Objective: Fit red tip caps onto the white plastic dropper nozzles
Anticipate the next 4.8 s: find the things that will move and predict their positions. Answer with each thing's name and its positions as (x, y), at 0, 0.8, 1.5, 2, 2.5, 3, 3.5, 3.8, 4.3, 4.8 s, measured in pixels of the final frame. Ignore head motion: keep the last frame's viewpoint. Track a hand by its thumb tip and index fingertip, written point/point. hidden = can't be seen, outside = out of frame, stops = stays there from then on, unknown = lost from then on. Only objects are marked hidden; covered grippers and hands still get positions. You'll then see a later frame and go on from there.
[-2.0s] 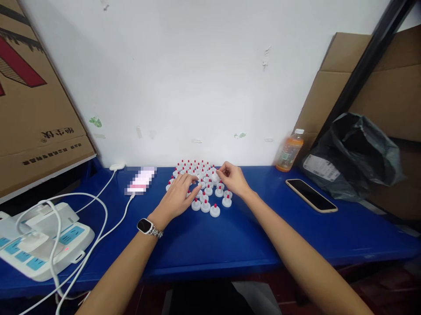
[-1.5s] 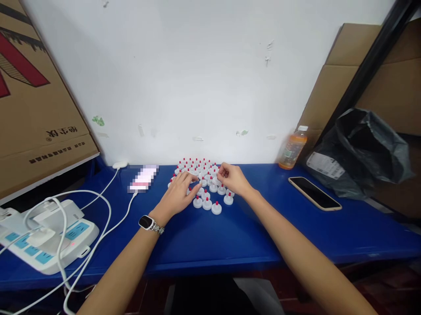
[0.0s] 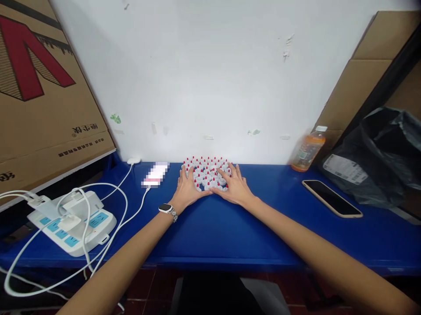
white plastic dropper nozzle: hidden hidden hidden (225, 190) (229, 192) (225, 191) (230, 188) (229, 188) (218, 196) (218, 196)
left hand: (213, 192)/(194, 166) (214, 190)/(196, 164) (215, 184)/(216, 179) (222, 190)/(217, 193) (220, 184)/(218, 193) (216, 179)/(216, 190) (205, 171)/(206, 184) (219, 191)/(218, 193) (207, 182)/(210, 181) (211, 184)/(212, 181)
right hand: (214, 190)/(218, 169) (215, 183)/(222, 163) (226, 185)/(227, 183) (220, 196)/(219, 195) (222, 190)/(220, 191) (217, 192)/(217, 188) (223, 184)/(223, 186) (222, 183)/(221, 181) (222, 187)/(221, 185) (216, 177)/(217, 180)

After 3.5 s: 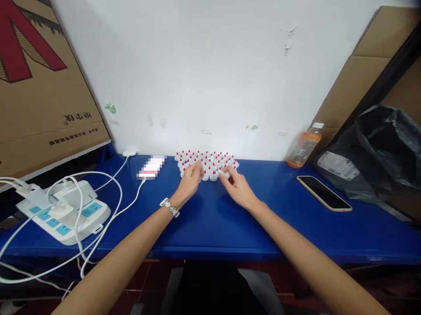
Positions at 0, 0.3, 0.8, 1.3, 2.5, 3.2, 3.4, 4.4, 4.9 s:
white plastic dropper nozzle: (226, 175) (224, 176) (213, 185) stops
white plastic dropper nozzle: hidden hidden hidden (204, 172) (193, 159) (200, 175) (201, 178) (206, 169) (207, 173)
left hand: (201, 163)/(201, 176) (214, 184)/(213, 186) (203, 174)/(206, 174) (207, 176)/(208, 174) (198, 164)/(199, 156) (204, 180)/(202, 173) (210, 185)/(206, 175) (203, 169)/(203, 170) (207, 168)/(204, 177)
right hand: (219, 176)/(219, 178) (217, 175)/(217, 174) (218, 179)/(217, 178) (212, 171)/(213, 173) (224, 158)/(229, 172) (208, 176)/(206, 173) (209, 172)/(210, 174) (208, 176)/(208, 163) (208, 174)/(204, 176)

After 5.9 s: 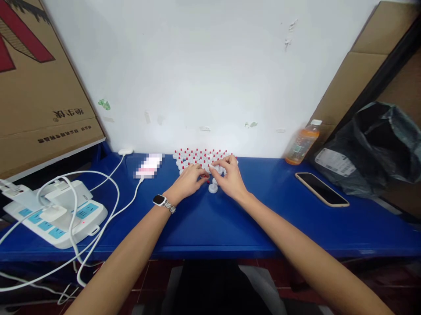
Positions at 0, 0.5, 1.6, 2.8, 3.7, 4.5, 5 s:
white plastic dropper nozzle: (220, 171) (215, 185) stops
white plastic dropper nozzle: hidden (204, 176) (206, 172) (207, 170) (193, 183) (197, 187) (197, 187)
left hand: (208, 178)/(209, 179) (198, 175)/(198, 170) (206, 167)/(204, 169) (211, 175)/(209, 178) (194, 187)/(194, 182) (194, 169)/(193, 172) (205, 164)/(203, 168)
right hand: (211, 168)/(210, 166) (209, 174)/(207, 175) (204, 177)/(204, 169) (213, 165)/(210, 165) (198, 179)/(193, 179) (204, 171)/(205, 171) (207, 165)/(204, 164)

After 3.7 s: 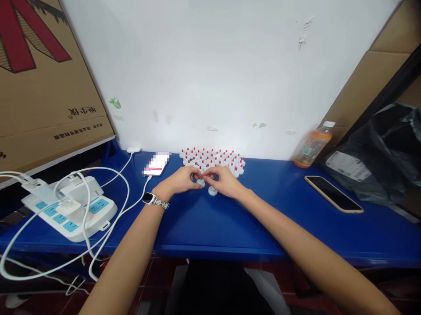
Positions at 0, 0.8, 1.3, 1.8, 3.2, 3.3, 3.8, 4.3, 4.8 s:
left hand: (202, 186)/(202, 181) (202, 169)/(201, 171) (215, 164)/(212, 168) (211, 158)/(208, 169) (196, 173)/(198, 179) (196, 172)/(199, 177) (200, 169)/(200, 174) (217, 168)/(213, 173) (209, 156)/(206, 170)
right hand: (206, 179)/(201, 178) (212, 171)/(212, 171) (216, 165)/(213, 164) (221, 169)/(216, 166) (206, 167)/(205, 171) (208, 165)/(207, 168) (207, 166)/(208, 166) (219, 171)/(216, 169) (223, 165)/(217, 158)

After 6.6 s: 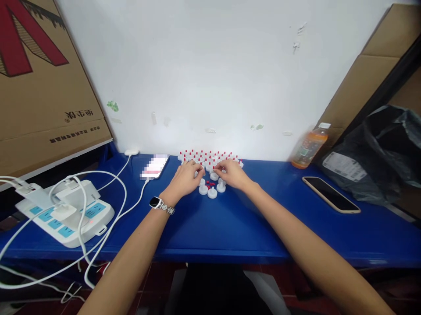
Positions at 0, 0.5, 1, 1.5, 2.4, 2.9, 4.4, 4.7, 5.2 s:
left hand: (205, 170)/(203, 176) (204, 170)/(203, 176) (204, 169)/(203, 174) (211, 168)/(208, 173) (214, 175)/(213, 180) (198, 169)/(199, 167) (195, 152)/(193, 167) (207, 166)/(207, 169) (209, 167)/(211, 171)
right hand: (216, 170)/(215, 173) (215, 170)/(214, 169) (212, 161)/(213, 162) (215, 171)/(211, 165) (216, 168)/(215, 167) (208, 172)/(207, 173) (218, 168)/(215, 166) (211, 174)/(210, 173) (218, 168)/(218, 170)

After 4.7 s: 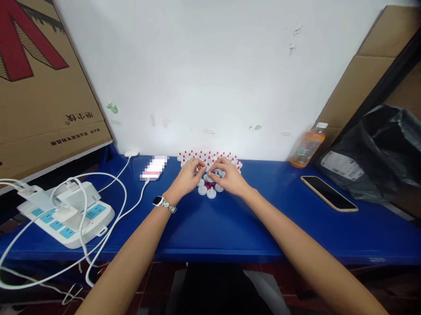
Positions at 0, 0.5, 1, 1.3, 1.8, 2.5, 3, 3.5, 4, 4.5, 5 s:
left hand: (206, 167)/(206, 169) (208, 168)/(210, 172) (186, 166)/(186, 168) (190, 170)/(188, 169) (203, 165)/(203, 168) (197, 155)/(195, 169) (208, 172)/(207, 175) (198, 169)/(195, 175) (196, 168)/(195, 174) (202, 171)/(201, 162) (212, 171)/(212, 165)
right hand: (210, 174)/(210, 174) (217, 169)/(217, 170) (201, 170)/(201, 171) (198, 168)/(199, 170) (204, 172)/(203, 167) (218, 166)/(217, 165) (213, 165)/(213, 167) (206, 168)/(205, 170) (201, 164)/(203, 162) (206, 159)/(208, 160) (213, 159)/(217, 171)

